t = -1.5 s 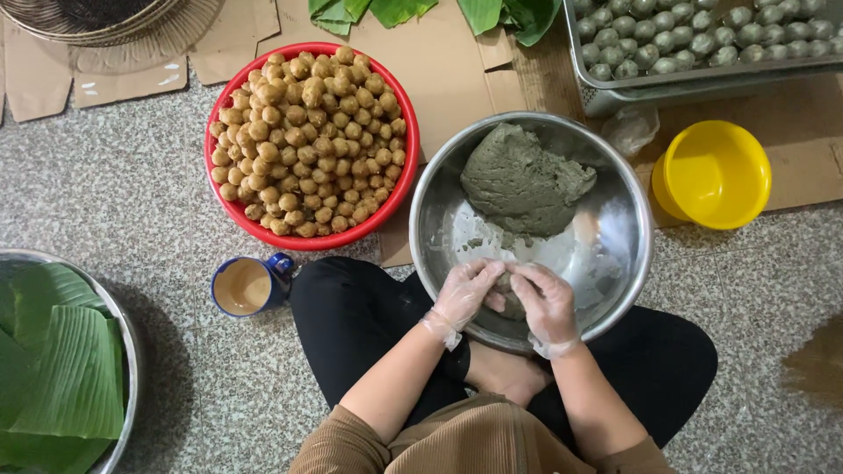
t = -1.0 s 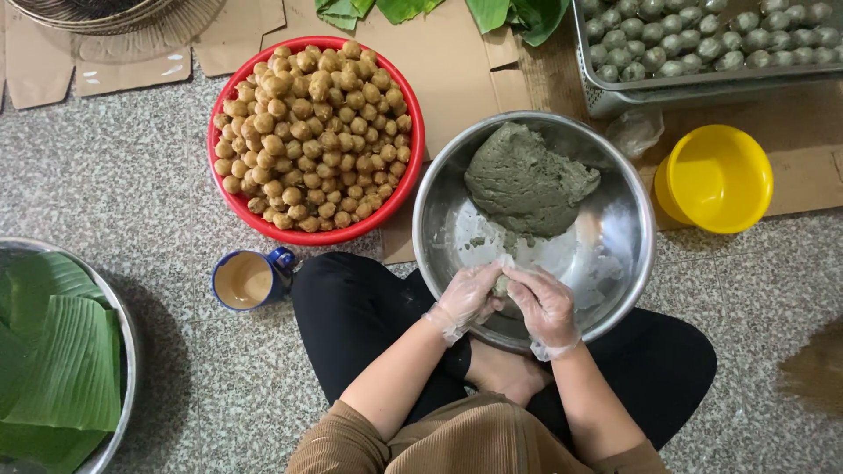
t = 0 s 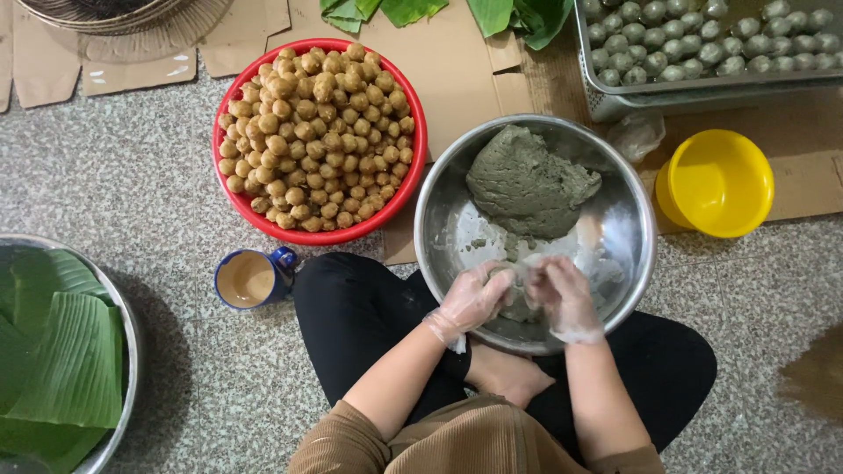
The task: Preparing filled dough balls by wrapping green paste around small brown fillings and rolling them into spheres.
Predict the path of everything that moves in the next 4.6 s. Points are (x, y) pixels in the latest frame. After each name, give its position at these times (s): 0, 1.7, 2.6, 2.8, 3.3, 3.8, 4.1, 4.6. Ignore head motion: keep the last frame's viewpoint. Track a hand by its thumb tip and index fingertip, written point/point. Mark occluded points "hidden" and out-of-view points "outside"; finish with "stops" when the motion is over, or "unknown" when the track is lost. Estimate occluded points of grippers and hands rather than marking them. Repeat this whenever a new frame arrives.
green dough ball: (501, 283) hidden (551, 274) (556, 258) (611, 182) outside hidden hidden
small lump of green dough: (519, 307) (519, 307) (519, 307) (519, 307) (519, 307) (519, 307) (519, 307) (501, 301)
left hand: (513, 276)/(515, 279) (473, 250)/(498, 251) (455, 234)/(483, 233) (463, 240)/(485, 242) (476, 238)/(486, 243) (477, 244)/(488, 248) (475, 240)/(485, 248) (471, 239)/(478, 245)
right hand: (540, 271)/(538, 266) (491, 263)/(514, 242) (568, 244)/(551, 255) (572, 242)/(550, 235) (634, 159)/(608, 150) outside (683, 80)/(676, 82) (500, 320)/(527, 292)

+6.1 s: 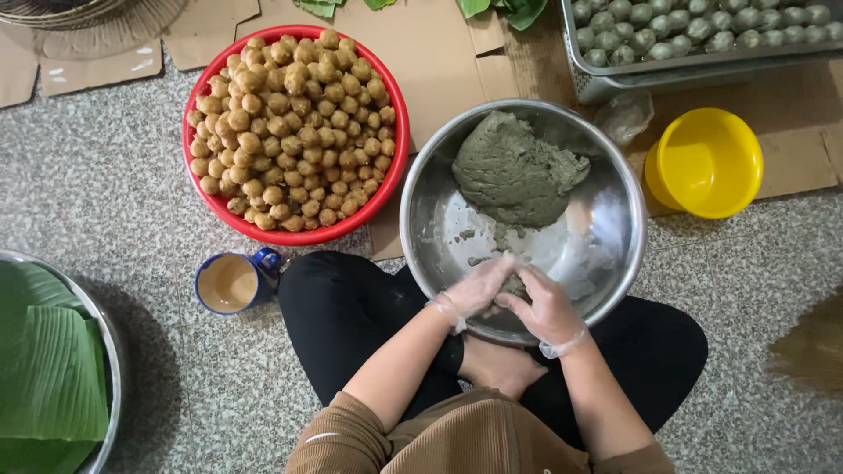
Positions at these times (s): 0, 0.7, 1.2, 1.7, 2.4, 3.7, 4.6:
green dough ball: hidden (513, 265) hidden hidden (492, 268) (500, 263) (489, 256)
left hand: (509, 266)/(520, 281) (507, 255)/(510, 244) (464, 244)/(491, 238) (487, 255)/(497, 234) (489, 251)/(497, 240) (498, 271)/(490, 249) (499, 252)/(495, 251)
right hand: (492, 301)/(502, 266) (516, 265)/(536, 227) (456, 266)/(488, 205) (437, 323)/(443, 238) (513, 248)/(482, 244) (503, 245)/(496, 258) (401, 167)/(401, 137)

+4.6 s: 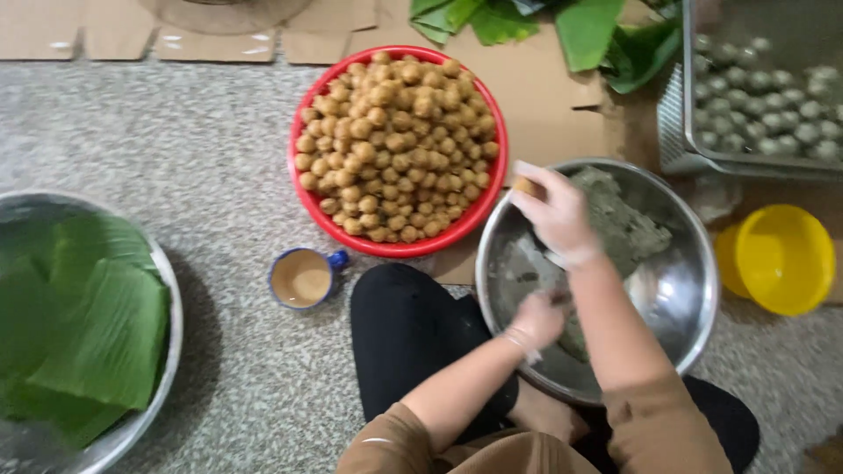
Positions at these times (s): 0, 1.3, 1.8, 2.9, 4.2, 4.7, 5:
green dough ball: (558, 303) (583, 329) (599, 343) (598, 345) (591, 334) (588, 320) (580, 314)
small brown filling ball: (524, 187) (589, 325) (598, 336) hidden hidden hidden hidden
left hand: (572, 302)/(564, 299) (584, 342)/(587, 304) (593, 338)/(590, 324) (592, 327)/(600, 338) (604, 335)/(604, 307) (584, 313)/(589, 303) (574, 307)/(580, 316)
right hand: (508, 200)/(517, 172) (586, 334)/(595, 309) (578, 358)/(598, 314) (582, 361)/(605, 330) (603, 326)/(608, 337) (587, 323)/(597, 315) (559, 331)/(586, 292)

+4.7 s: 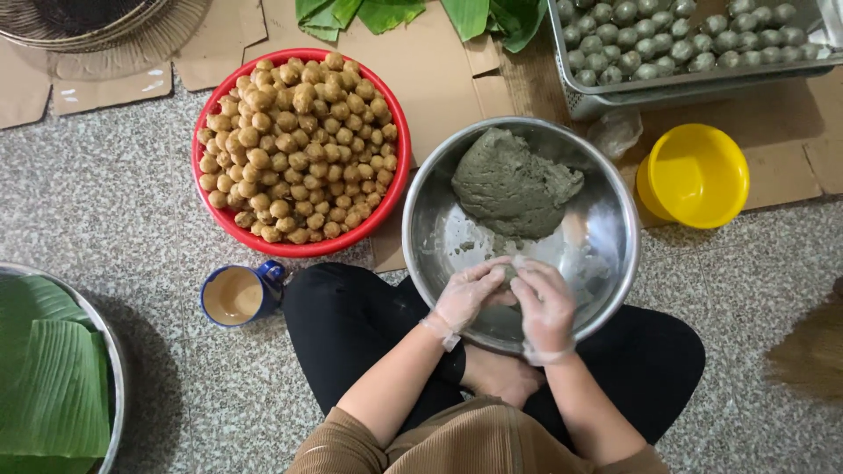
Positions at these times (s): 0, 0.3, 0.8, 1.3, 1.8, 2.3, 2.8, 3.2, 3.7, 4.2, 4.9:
green dough ball: (508, 276) (502, 273) (511, 280) (512, 282) (510, 275) (506, 283) (503, 284) (512, 279) hidden hidden (538, 271)
left hand: (503, 270)/(510, 261) (492, 267)/(504, 275) (507, 276)/(509, 264) (503, 269)/(506, 268) (507, 273)/(505, 266) (498, 269)/(500, 270) (504, 271)/(506, 257) (503, 272)/(506, 274) (455, 275)/(472, 263) (469, 285)/(504, 268) (464, 241)/(500, 242)
right hand: (508, 280)/(512, 269) (486, 293)/(505, 251) (518, 273)/(512, 278) (492, 297)/(511, 270) (509, 284)/(520, 273) (509, 292)/(519, 284) (533, 274)/(535, 273) (510, 266)/(518, 250) (457, 300)/(493, 236) (470, 273)/(499, 229) (561, 240)/(529, 260)

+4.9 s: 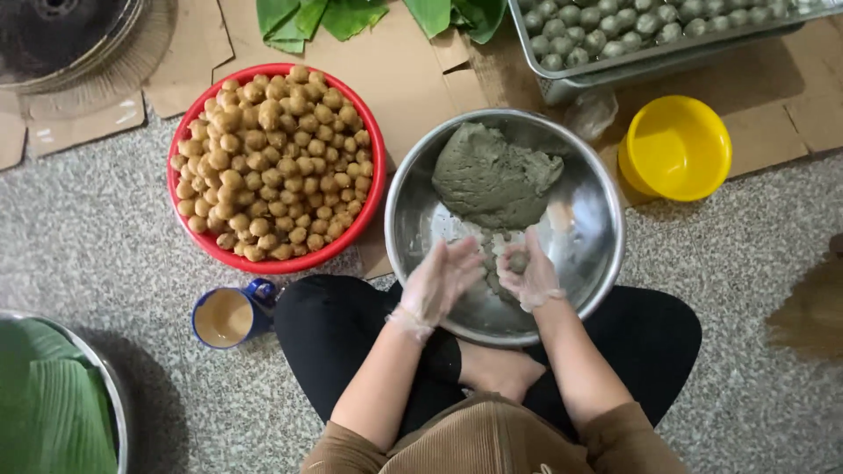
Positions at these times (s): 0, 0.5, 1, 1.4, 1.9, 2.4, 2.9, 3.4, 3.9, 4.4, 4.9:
green dough ball: (518, 262) (525, 230) (609, 5) hidden hidden hidden hidden hidden hidden hidden hidden
small lump of green dough: (499, 280) (499, 280) (499, 280) (499, 280) (492, 285) (502, 270) (481, 288) (486, 280) (510, 272) stops
left hand: (436, 240)/(473, 237) (439, 241)/(455, 242) (449, 244)/(461, 246) (451, 246)/(462, 247) (452, 245)/(460, 252) (492, 255)/(497, 261) (479, 262)/(473, 257) (482, 257)/(482, 248) (457, 263)/(469, 237) (435, 246)/(456, 238) (428, 277)/(488, 243)
right hand: (537, 229)/(508, 252) (539, 201)/(523, 212) outside (623, 5)/outside (491, 300)/(510, 271) (483, 285)/(491, 256) (470, 301)/(471, 253) (486, 278)/(476, 265) (446, 279)/(455, 241) (413, 305)/(433, 230) (437, 286)/(452, 216)

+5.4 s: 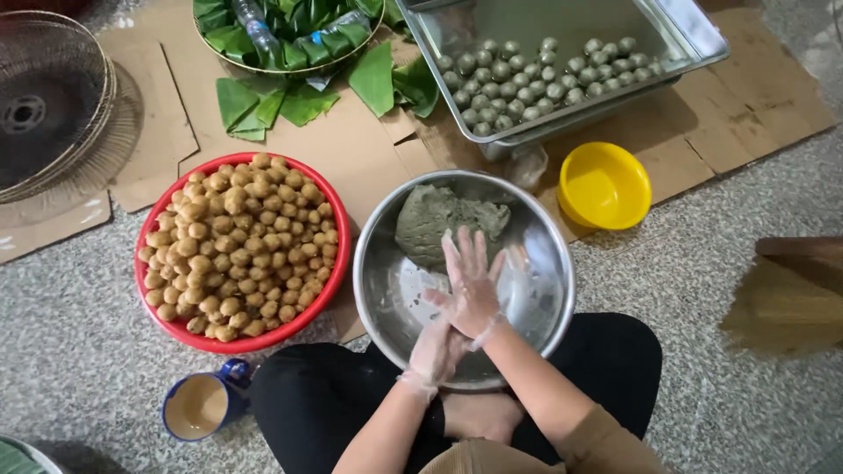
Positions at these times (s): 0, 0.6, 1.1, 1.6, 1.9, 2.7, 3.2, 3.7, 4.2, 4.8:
green dough ball: hidden (447, 322) (444, 311) (439, 297) (443, 299) (456, 305) (460, 309) (456, 317) (466, 315) (472, 317)
small brown filling ball: hidden hidden hidden hidden hidden (472, 292) (463, 303) (462, 315) (468, 310) (477, 318)
left hand: (451, 311)/(468, 301) (458, 301)/(468, 306) (460, 329)/(437, 301) (426, 283)/(434, 288) (427, 292)/(432, 301) (446, 297)/(451, 295) (460, 309)/(459, 293) (458, 323)/(442, 284) (461, 312)/(466, 315) (468, 325)/(466, 315)
right hand: (424, 293)/(446, 239) (451, 295)/(444, 307) (444, 300)/(448, 288) (440, 272)/(440, 251) (307, 266)/(311, 237) (464, 302)/(475, 275) (462, 309)/(471, 288) (458, 324)/(453, 301) (452, 331)/(455, 295) (471, 337)/(462, 303)

